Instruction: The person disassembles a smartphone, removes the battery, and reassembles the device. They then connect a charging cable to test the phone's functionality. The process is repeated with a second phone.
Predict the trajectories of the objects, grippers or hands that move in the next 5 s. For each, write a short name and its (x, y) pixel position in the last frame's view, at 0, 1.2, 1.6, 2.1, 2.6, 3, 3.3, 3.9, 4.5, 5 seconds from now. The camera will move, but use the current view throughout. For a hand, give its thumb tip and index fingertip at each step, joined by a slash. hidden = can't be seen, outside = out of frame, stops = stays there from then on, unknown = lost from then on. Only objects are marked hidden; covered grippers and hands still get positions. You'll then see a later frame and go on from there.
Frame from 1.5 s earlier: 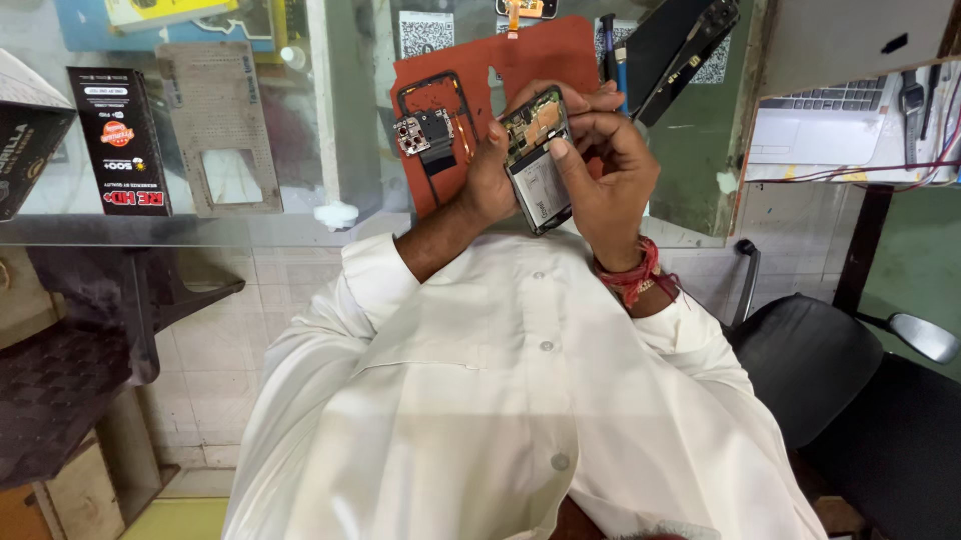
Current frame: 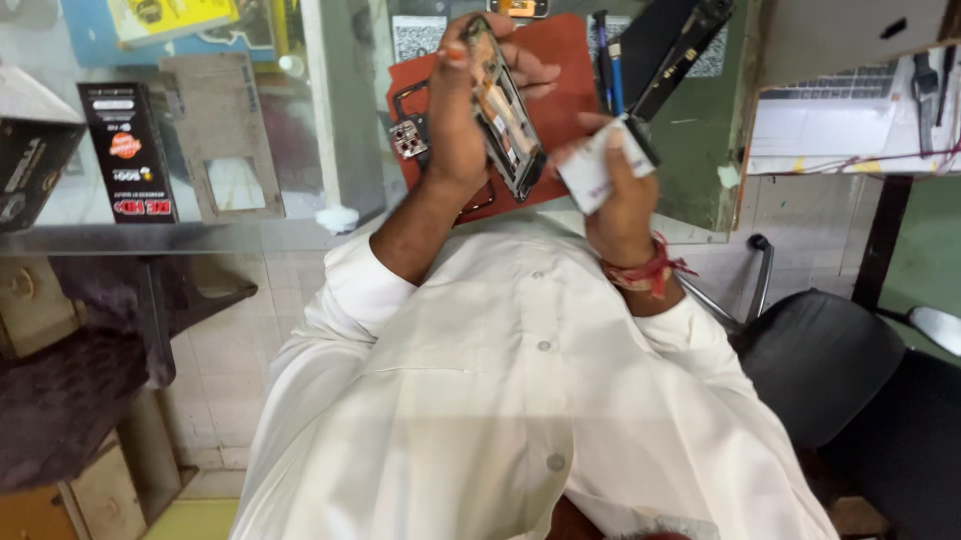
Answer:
opened black smartphone: (502, 108) (510, 143) (514, 146) (516, 147) (513, 153) (519, 152) (519, 145) (515, 138) (519, 122) (531, 119)
silver phone battery: (605, 165) (522, 174) (523, 175) (524, 176) (523, 180) (528, 181) (527, 174) (524, 166) (532, 144) (546, 146)
left hand: (446, 50)/(505, 19) (435, 138)/(522, 78) (453, 147)/(532, 81) (458, 152)/(540, 83) (459, 159)/(543, 91) (471, 156)/(549, 91) (454, 134)/(539, 85) (468, 130)/(542, 75) (454, 109)/(518, 51) (480, 94)/(527, 37)
right hand: (616, 135)/(586, 121) (506, 193)/(524, 122) (504, 194)/(521, 120) (505, 197)/(523, 124) (504, 201)/(521, 130) (507, 199)/(525, 126) (506, 197)/(521, 123) (509, 188)/(521, 114) (510, 185)/(527, 114) (545, 175)/(544, 111)

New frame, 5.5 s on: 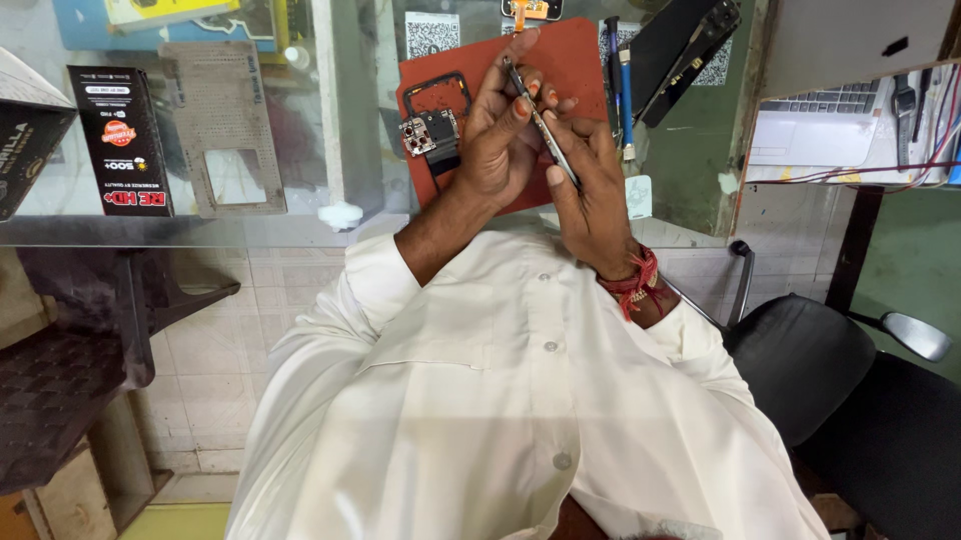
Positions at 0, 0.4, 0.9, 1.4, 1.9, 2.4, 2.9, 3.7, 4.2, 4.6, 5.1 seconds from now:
opened black smartphone: (542, 123) (549, 131) (551, 145) (551, 148) (553, 149) (551, 143) stops
left hand: (527, 104)/(531, 33) (547, 99)/(541, 44) (565, 113)/(547, 56) (568, 115)/(550, 60) (570, 115)/(552, 60) (573, 114)/(548, 54) (576, 118)/(544, 50) stops
right hand: (554, 167)/(548, 114) (571, 156)/(563, 133) (573, 153)/(572, 157) stops

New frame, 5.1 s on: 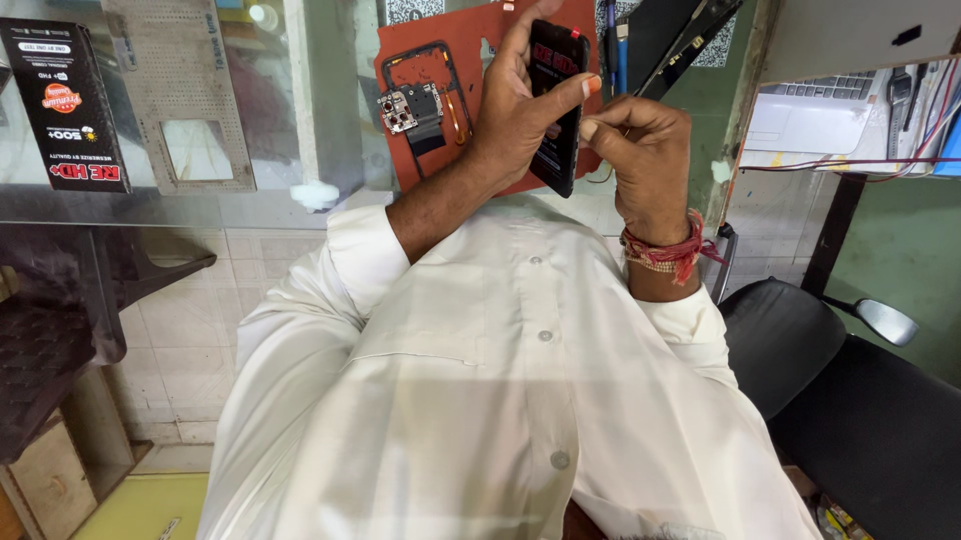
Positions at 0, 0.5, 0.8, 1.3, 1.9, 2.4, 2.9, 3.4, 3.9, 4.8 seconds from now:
opened black smartphone: (557, 110) (558, 110) (556, 109) (557, 107) (558, 113) (558, 114) (555, 114) (549, 101) (541, 87) (543, 85)
left hand: (590, 85)/(556, 3) (592, 83)/outside (591, 83)/(557, 3) (589, 81)/(559, 2) (591, 79)/(558, 10) (590, 75)/(561, 13) (582, 66)/(559, 14) (562, 51)/(555, 16) (539, 47)/outside (547, 66)/outside
right hand: (587, 128)/(587, 133) (587, 129)/(587, 131) (588, 127)/(585, 130) (586, 126)/(586, 130) (572, 103)/(578, 95) (571, 105)/(580, 102) (588, 95)/(575, 97) (581, 102)/(567, 87) (585, 123)/(566, 74) (582, 129)/(570, 89)

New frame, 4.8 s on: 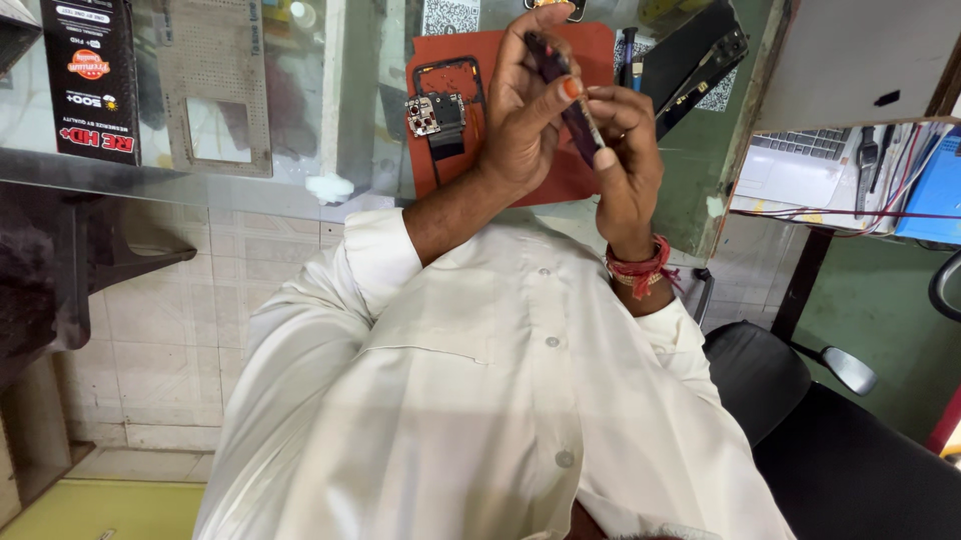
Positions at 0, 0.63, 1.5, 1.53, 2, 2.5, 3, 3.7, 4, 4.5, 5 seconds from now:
opened black smartphone: (568, 102) (548, 111) (558, 113) (560, 113) (560, 112) (561, 117) (583, 126) (593, 125) (595, 120) (605, 119) (613, 123)
left hand: (575, 85)/(557, 17) (517, 87)/outside (540, 93)/(582, 4) (541, 93)/(584, 5) (538, 96)/(583, 4) (537, 105)/(589, 15) (611, 83)/(614, 26) (624, 89)/(613, 36) (591, 53)/(604, 40) (571, 62)/(608, 28) (569, 61)/(606, 24)
right hand: (603, 147)/(593, 109) (549, 168)/(560, 114) (539, 164)/(559, 106) (540, 164)/(560, 106) (541, 162)/(557, 104) (537, 166)/(575, 91) (582, 158)/(600, 81) (611, 154)/(597, 93) (629, 146)/(596, 91) (644, 138)/(607, 84) (657, 139)/(608, 101)

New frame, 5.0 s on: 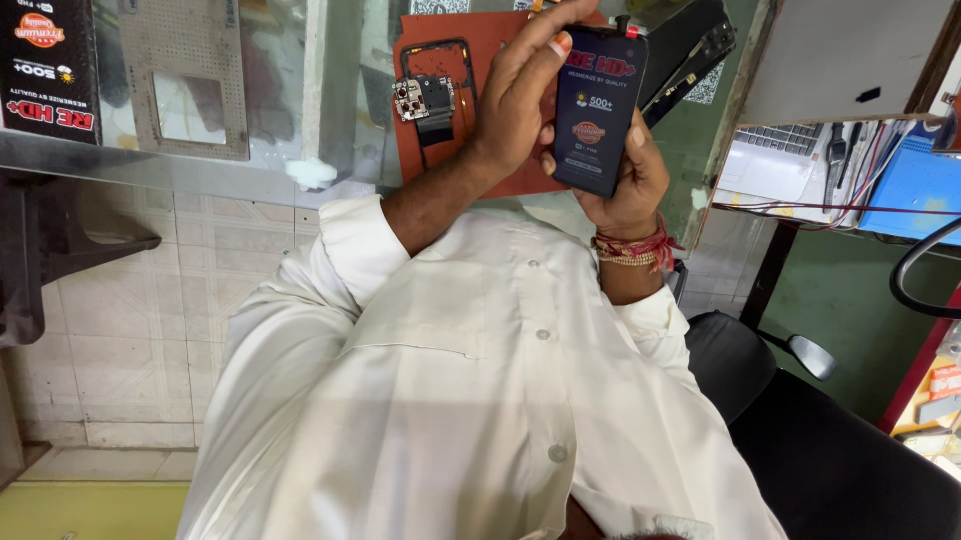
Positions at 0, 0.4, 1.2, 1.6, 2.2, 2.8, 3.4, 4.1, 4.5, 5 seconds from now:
opened black smartphone: (596, 110) (618, 106) (594, 104) (599, 106) (613, 110) (561, 110) (551, 144) (548, 151) (543, 123) (555, 93)
silver phone battery: hidden hidden hidden hidden hidden (572, 140) (558, 168) (556, 177) (554, 147) (585, 135)
left hand: (552, 44)/(590, 7) (567, 54)/(592, 27) (569, 82)/(592, 56) (571, 91)/(598, 59) (590, 125)/(601, 46) (551, 124)/(586, 48) (525, 139)/(583, 93) (520, 145)/(573, 115) (536, 116)/(572, 71) (589, 111)/(561, 48)
right hand: (640, 127)/(591, 86) (664, 119)/(604, 79) (615, 139)/(598, 78) (621, 141)/(597, 86) (630, 160)/(620, 82) (585, 124)/(606, 84) (589, 111)/(600, 110) (598, 127)/(595, 128) (593, 124)/(613, 115) (560, 137)/(543, 112)

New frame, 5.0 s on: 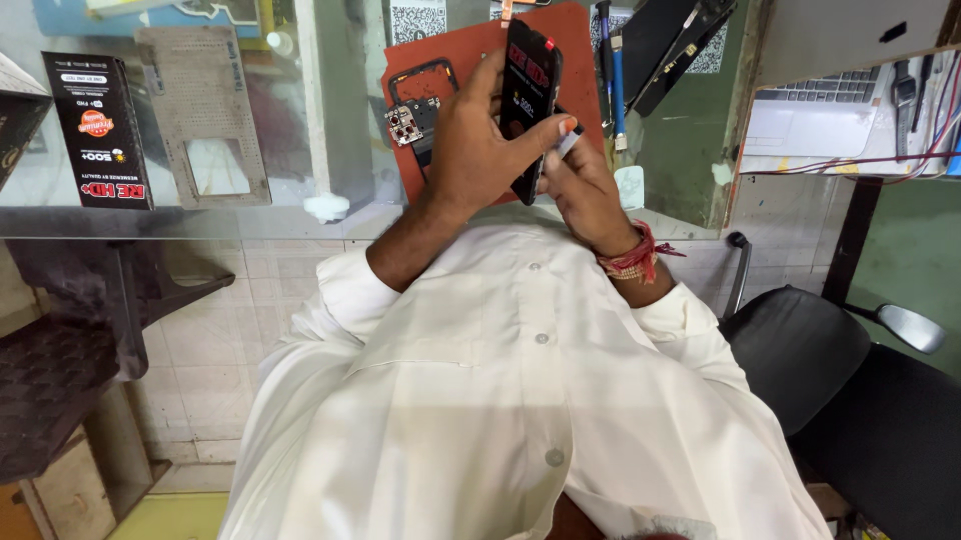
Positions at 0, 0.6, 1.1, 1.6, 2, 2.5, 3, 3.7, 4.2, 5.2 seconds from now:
opened black smartphone: (530, 110) (501, 108) (520, 130) (527, 138) (531, 142) (507, 103) (513, 106) stops
silver phone battery: (568, 144) (584, 126) (576, 148) (576, 148) (576, 148) (576, 148) (576, 148) (576, 148) hidden hidden
left hand: (565, 121)/(530, 65) (436, 77)/(548, 41) (477, 100)/(551, 71) (496, 107)/(557, 101) (502, 109)/(561, 117) (439, 68)/(546, 36) (442, 68)/(554, 41) (464, 83)/(551, 39) (462, 95)/(552, 34) (468, 103)/(558, 43)
right hand: (550, 147)/(532, 125) (567, 162)/(600, 111) (554, 116)/(565, 117) (557, 114)/(560, 126) (563, 115)/(572, 124) (534, 151)/(566, 124) (549, 126)/(561, 123) (515, 121)/(545, 111) (519, 123)/(524, 101) (522, 134)/(515, 110)

